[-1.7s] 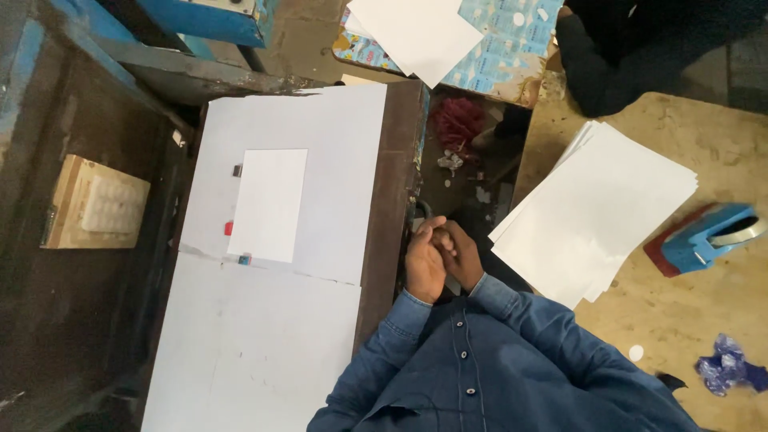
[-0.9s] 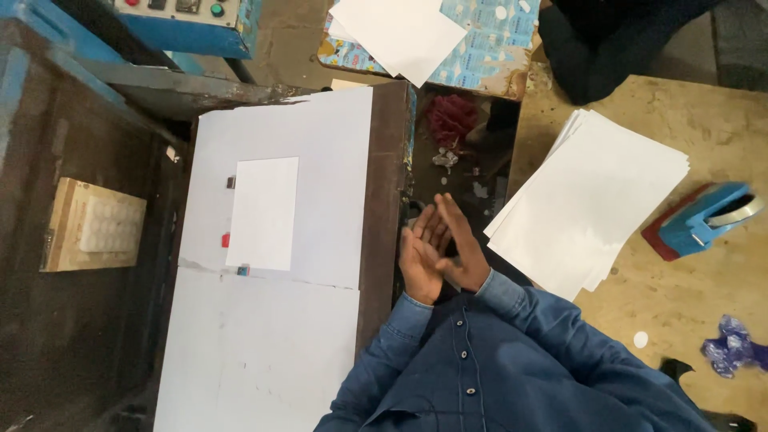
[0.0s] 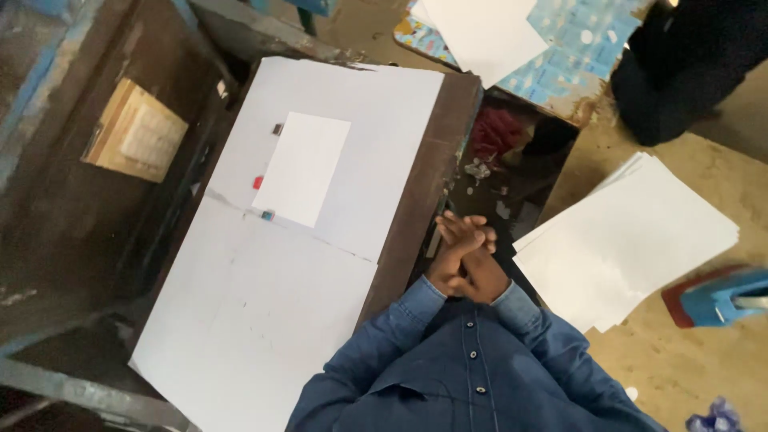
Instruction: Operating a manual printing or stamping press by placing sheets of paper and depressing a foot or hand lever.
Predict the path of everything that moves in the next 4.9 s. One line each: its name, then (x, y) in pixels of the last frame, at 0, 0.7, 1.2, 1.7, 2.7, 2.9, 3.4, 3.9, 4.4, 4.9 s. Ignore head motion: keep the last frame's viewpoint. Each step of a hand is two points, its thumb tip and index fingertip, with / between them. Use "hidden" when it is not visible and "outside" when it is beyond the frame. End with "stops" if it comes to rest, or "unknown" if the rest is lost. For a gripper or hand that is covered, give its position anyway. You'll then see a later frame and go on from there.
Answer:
left hand: (472, 234)/(478, 233) (498, 255)/(475, 208) (484, 251)/(484, 215) (497, 260)/(482, 221) (495, 271)/(480, 234) (489, 265)/(475, 214) (486, 265)/(489, 221) (458, 231)/(491, 240) (481, 276)/(495, 273) (470, 262)/(498, 253)
right hand: (446, 283)/(441, 227) (466, 266)/(451, 228) (466, 262)/(451, 225) (458, 256)/(453, 227) (449, 289)/(436, 261) (451, 293)/(439, 266) (442, 302)/(429, 276) (443, 304)/(449, 288) (432, 330)/(434, 317) (434, 323)/(438, 321)

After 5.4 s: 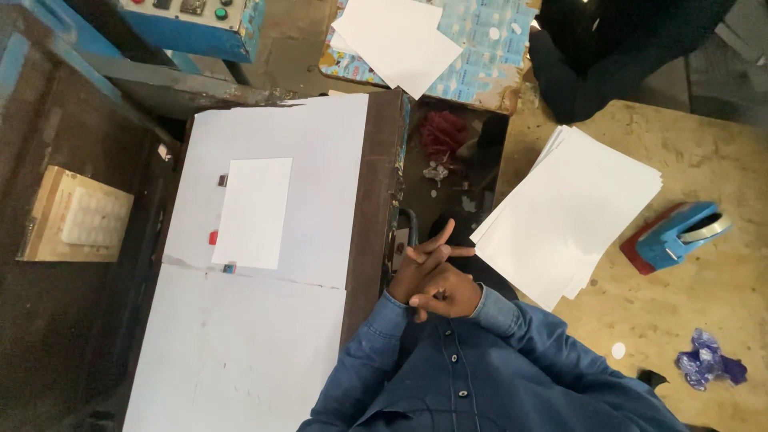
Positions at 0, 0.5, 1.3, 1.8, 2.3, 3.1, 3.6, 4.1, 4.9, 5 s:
left hand: (442, 249)/(453, 221) (418, 248)/(454, 225) (435, 247)/(449, 229) (483, 306)/(476, 243) (478, 307)/(465, 246) (474, 305)/(475, 282) (473, 309)/(494, 298) (488, 309)/(486, 295) (464, 301)/(482, 304) (455, 295)/(474, 299)
right hand: (414, 302)/(425, 315) (452, 294)/(433, 297) (434, 295)/(433, 297) (430, 269)/(430, 226) (431, 272)/(427, 232) (431, 266)/(425, 224) (454, 258)/(433, 235) (438, 285)/(430, 239) (436, 255)/(420, 244) (435, 255)/(419, 249)

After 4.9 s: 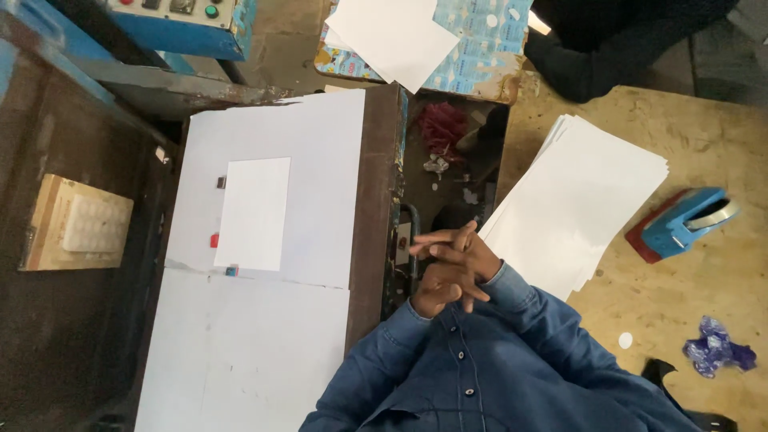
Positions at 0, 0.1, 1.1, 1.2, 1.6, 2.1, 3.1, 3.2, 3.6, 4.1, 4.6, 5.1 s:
left hand: (465, 292)/(483, 296) (457, 287)/(475, 290) (488, 308)/(493, 307) (489, 310)/(494, 309) (457, 276)/(470, 268) (452, 249)/(424, 205) (450, 244)/(436, 214) (449, 244)/(436, 214) (451, 244)/(441, 215) (453, 249)/(451, 219) (450, 243)/(446, 219) (448, 243)/(441, 219)
right hand: (437, 247)/(421, 236) (436, 247)/(420, 241) (438, 253)/(416, 253) (437, 255)/(416, 254) (467, 231)/(425, 226) (448, 266)/(432, 211) (428, 255)/(412, 238) (427, 254)/(412, 238) (426, 258)/(412, 240) (434, 268)/(410, 243) (429, 260)/(411, 243) (428, 259)/(411, 236)

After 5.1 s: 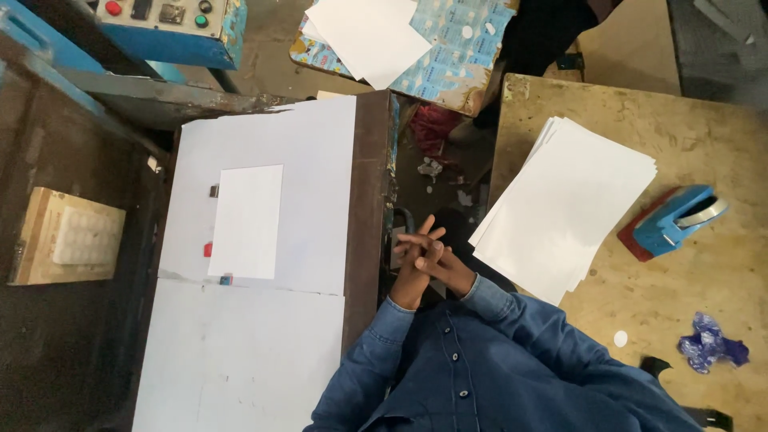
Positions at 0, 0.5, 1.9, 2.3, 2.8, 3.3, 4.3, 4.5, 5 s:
white paper sheet: (565, 210) (565, 210) (557, 184) (552, 187) (549, 202) (510, 205) (516, 201) (518, 207) (536, 215)
left hand: (437, 242)/(430, 218) (437, 242)/(432, 219) (477, 231)/(480, 221) (479, 236)/(460, 225) (479, 239)/(472, 222) (472, 233)/(466, 220) (458, 243)/(460, 227) (431, 237)/(442, 220) (440, 237)/(437, 215)
right hand: (418, 259)/(401, 236) (418, 259)/(400, 238) (509, 248)/(506, 231) (515, 245)/(519, 235) (501, 255)/(498, 235) (468, 259)/(464, 238) (366, 194)/(323, 200) (383, 277)/(357, 284) (406, 289)/(399, 265)

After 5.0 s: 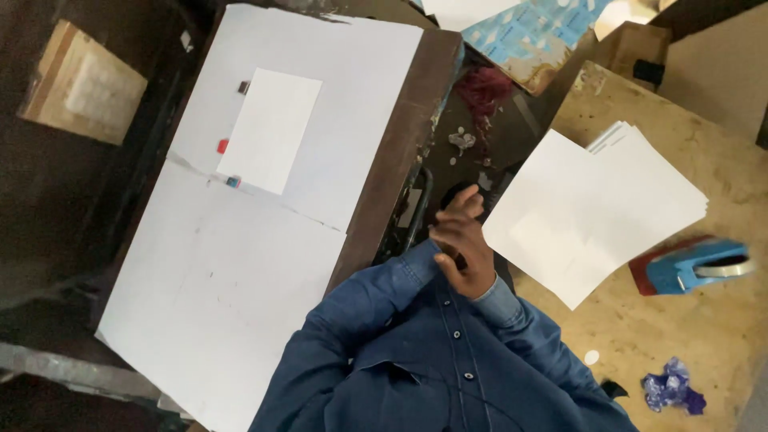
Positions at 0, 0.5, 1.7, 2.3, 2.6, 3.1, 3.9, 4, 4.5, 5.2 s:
white paper sheet: (564, 216) (564, 216) (564, 216) (564, 216) (564, 216) (564, 216) (564, 216) (564, 216) (553, 199) (475, 142)
left hand: (474, 213)/(476, 189) (431, 183)/(461, 182) (444, 179)/(462, 181) (446, 181)/(461, 183) (446, 180)/(461, 183) (448, 180)/(462, 180) (449, 173)/(475, 171) (449, 181)/(470, 184) (483, 220)/(480, 213) (411, 161)/(413, 153)
right hand: (433, 253)/(435, 227) (438, 242)/(444, 195) (448, 237)/(458, 192) (446, 235)/(457, 191) (445, 234)/(457, 190) (447, 233)/(459, 190) (448, 229)/(470, 190) (457, 230)/(477, 193) (439, 225)/(441, 205) (410, 268)/(396, 247)

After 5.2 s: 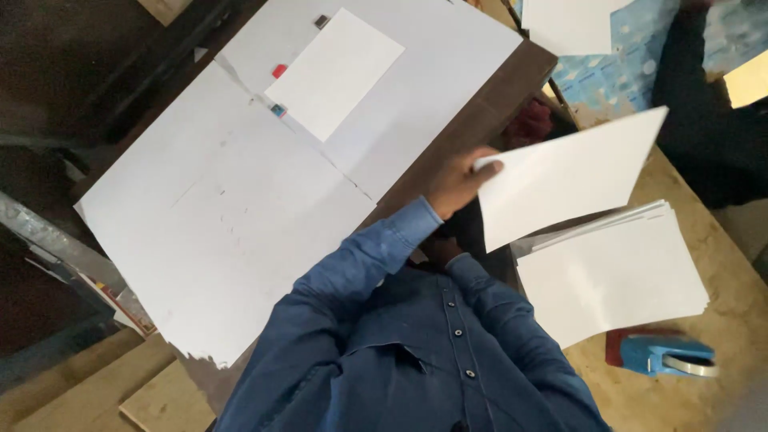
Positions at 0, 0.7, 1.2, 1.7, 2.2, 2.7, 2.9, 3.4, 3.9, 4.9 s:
white paper sheet: (335, 74) (359, 46) (398, 39) (460, 29) (460, 29) hidden hidden hidden hidden hidden
white paper sheet: (564, 178) (435, 92) (418, 59) (333, 55) (348, 57) (343, 40) (340, 36) (311, 28) hidden hidden
left hand: (500, 167)/(501, 160) (363, 93)/(345, 74) (347, 54)/(342, 54) (280, 70)/(265, 70) (288, 72)/(278, 66) (274, 73)/(275, 56) (281, 84)/(274, 64) (449, 260)/(455, 255) (519, 259)/(511, 277) unknown
right hand: (419, 262)/(413, 236) (411, 249)/(400, 239) (411, 261)/(402, 255) (413, 249)/(405, 238) (411, 245)/(406, 234) (412, 237)/(410, 230) (408, 236)/(403, 227) (535, 275)/(604, 258) (536, 299)/(563, 282) (490, 271)/(504, 250)

